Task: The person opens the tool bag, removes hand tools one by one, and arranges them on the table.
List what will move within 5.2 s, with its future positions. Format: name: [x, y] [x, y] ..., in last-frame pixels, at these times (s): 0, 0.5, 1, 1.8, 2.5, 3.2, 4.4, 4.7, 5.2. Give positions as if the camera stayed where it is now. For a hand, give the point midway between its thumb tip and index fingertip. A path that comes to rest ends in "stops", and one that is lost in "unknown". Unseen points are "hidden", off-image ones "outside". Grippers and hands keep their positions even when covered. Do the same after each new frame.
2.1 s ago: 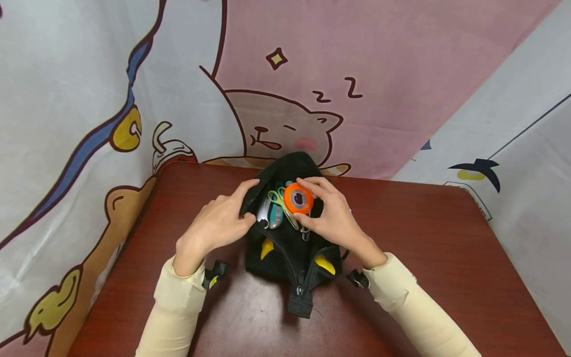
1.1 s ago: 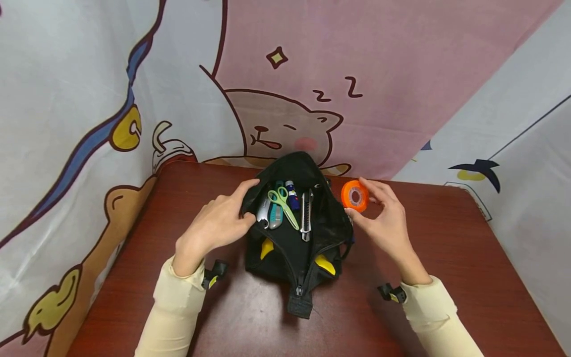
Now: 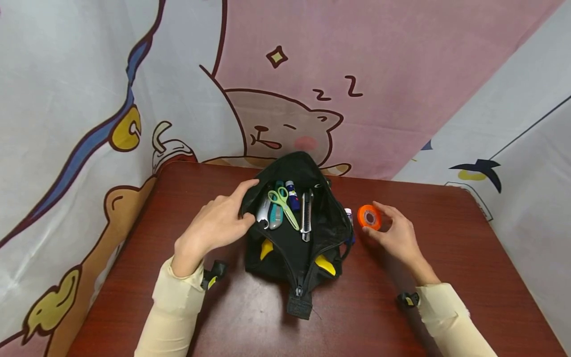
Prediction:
right hand: [377, 217] [374, 223] [372, 225] [372, 225] [375, 202] [351, 182] [297, 181] [286, 183] [283, 190]

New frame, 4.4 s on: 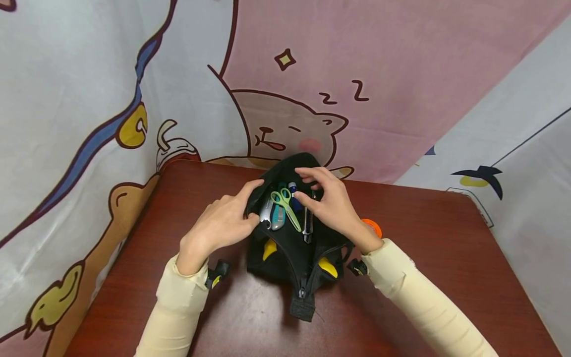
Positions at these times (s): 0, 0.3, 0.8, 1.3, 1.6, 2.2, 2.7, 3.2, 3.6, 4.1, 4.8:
right hand: [301, 183] [291, 184] [286, 192] [286, 194] [287, 195] [285, 198] [284, 199] [283, 202] [283, 205] [283, 206] [285, 201]

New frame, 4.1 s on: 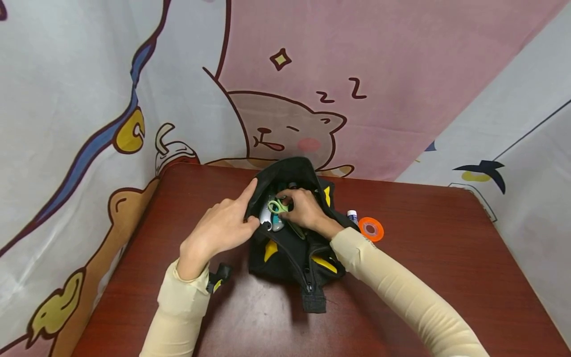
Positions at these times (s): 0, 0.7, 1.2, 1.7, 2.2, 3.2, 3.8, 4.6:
light green scissors: [285, 213] [287, 211] [289, 209] [290, 206] [293, 202] [341, 195] [377, 204] [398, 219]
right hand: [284, 206] [285, 201] [288, 199] [289, 194] [294, 188] [346, 178] [385, 189] [406, 207]

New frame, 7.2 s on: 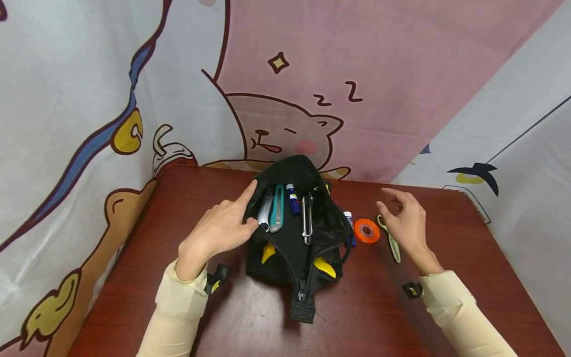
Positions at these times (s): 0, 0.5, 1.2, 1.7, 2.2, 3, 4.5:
right hand: [387, 197] [368, 183] [339, 181] [309, 190] [295, 197] [294, 203] [302, 208]

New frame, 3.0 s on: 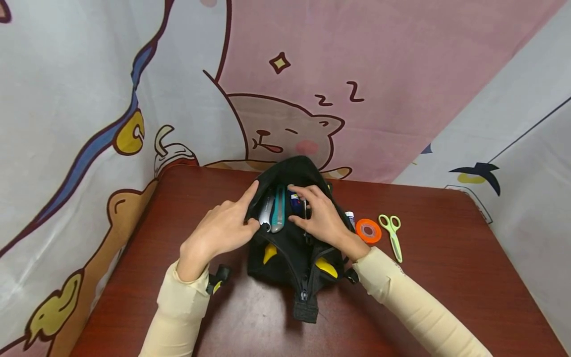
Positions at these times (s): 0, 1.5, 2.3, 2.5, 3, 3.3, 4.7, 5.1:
black and silver utility knife with orange button: [306, 209] [305, 213] [304, 212] [304, 212] [303, 210] [301, 209] [300, 203] [298, 200]

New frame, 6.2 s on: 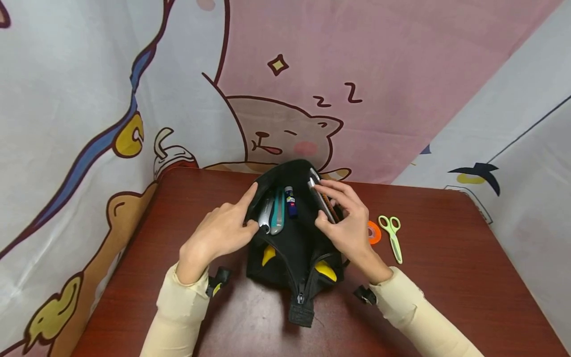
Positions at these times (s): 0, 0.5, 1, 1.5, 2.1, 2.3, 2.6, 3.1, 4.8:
black and silver utility knife with orange button: [323, 198] [352, 200] [382, 209] [402, 224] [420, 236] [422, 237] [419, 239] [416, 242] [415, 242]
right hand: [324, 201] [358, 199] [392, 203] [414, 211] [427, 224] [429, 225] [426, 228] [424, 231] [424, 219]

